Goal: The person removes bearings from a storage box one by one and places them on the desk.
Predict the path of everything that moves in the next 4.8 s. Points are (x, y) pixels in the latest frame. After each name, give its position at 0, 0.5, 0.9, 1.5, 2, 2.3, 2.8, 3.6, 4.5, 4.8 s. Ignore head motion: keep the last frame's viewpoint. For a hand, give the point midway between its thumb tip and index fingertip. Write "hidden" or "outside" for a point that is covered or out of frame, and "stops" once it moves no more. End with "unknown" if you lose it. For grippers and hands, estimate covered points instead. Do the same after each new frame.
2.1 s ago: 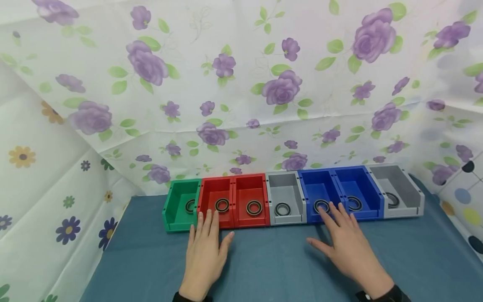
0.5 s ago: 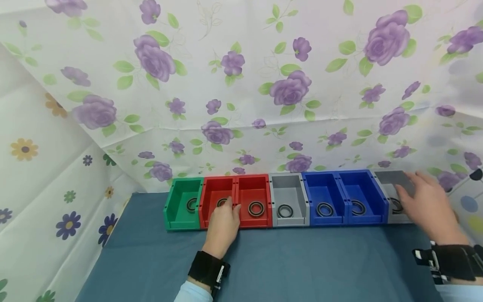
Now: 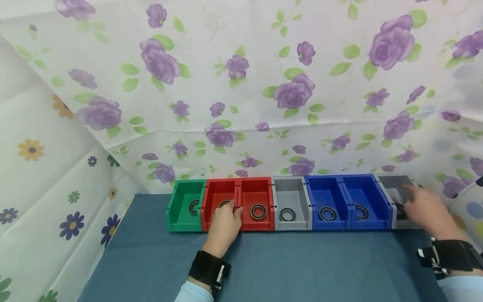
black and silver ring bearing: (400, 211) (400, 211) (398, 207) (398, 204) (407, 199) (413, 195) (401, 211) (383, 241) (379, 243) (379, 244)
right hand: (400, 192) (391, 203) (389, 206) (390, 208) (394, 198) (399, 192) (387, 208) (368, 238) (367, 243) (366, 242)

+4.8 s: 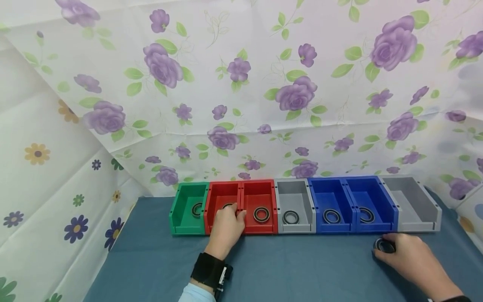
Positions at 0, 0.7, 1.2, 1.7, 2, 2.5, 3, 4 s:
right hand: (371, 245) (365, 213) (357, 195) (354, 204) (352, 204) (354, 206) (355, 208) (355, 210)

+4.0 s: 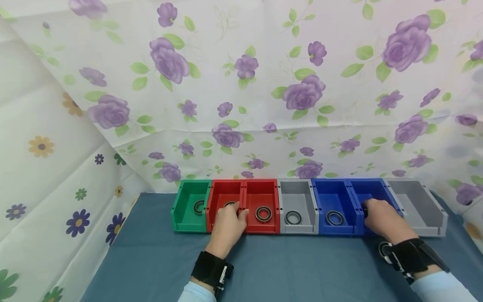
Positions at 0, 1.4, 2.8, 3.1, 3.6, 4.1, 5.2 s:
black and silver ring bearing: (366, 211) (375, 204) (371, 229) (369, 241) (364, 248) stops
right hand: (359, 212) (364, 201) (356, 226) (353, 235) (351, 242) (349, 245) (350, 247)

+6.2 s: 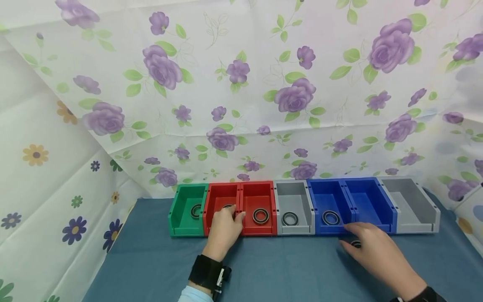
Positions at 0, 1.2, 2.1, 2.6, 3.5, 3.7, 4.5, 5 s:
black and silver ring bearing: (331, 218) (331, 218) (324, 213) (322, 213) (326, 209) (327, 209) (332, 205) (334, 208)
right hand: (335, 233) (316, 207) (319, 215) (319, 215) (317, 207) stops

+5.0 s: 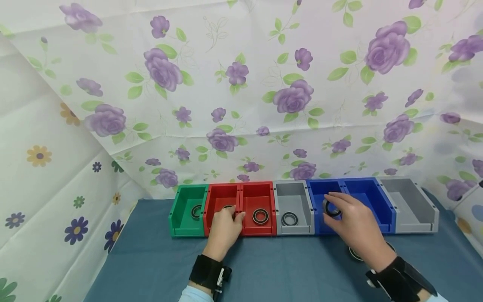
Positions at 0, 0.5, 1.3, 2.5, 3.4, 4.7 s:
black and silver ring bearing: (333, 207) (336, 213) (334, 238) (331, 249) (331, 248) hidden
right hand: (319, 205) (322, 211) (320, 235) (320, 248) (319, 242) (277, 207)

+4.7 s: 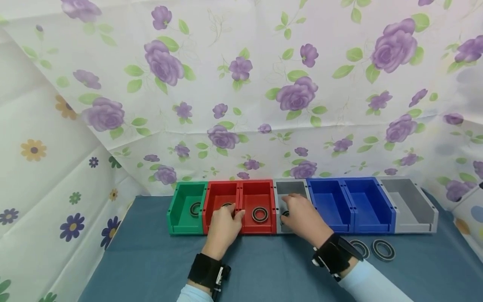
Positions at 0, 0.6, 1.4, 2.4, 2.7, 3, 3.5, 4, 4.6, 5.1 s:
black and silver ring bearing: (287, 216) (282, 211) (284, 215) (286, 209) (288, 204) (292, 200) (304, 203) (305, 213) (306, 232) (305, 245)
right hand: (277, 206) (278, 209) (281, 215) (279, 207) (279, 203) (282, 198) (294, 200) (294, 211) (295, 230) (295, 244)

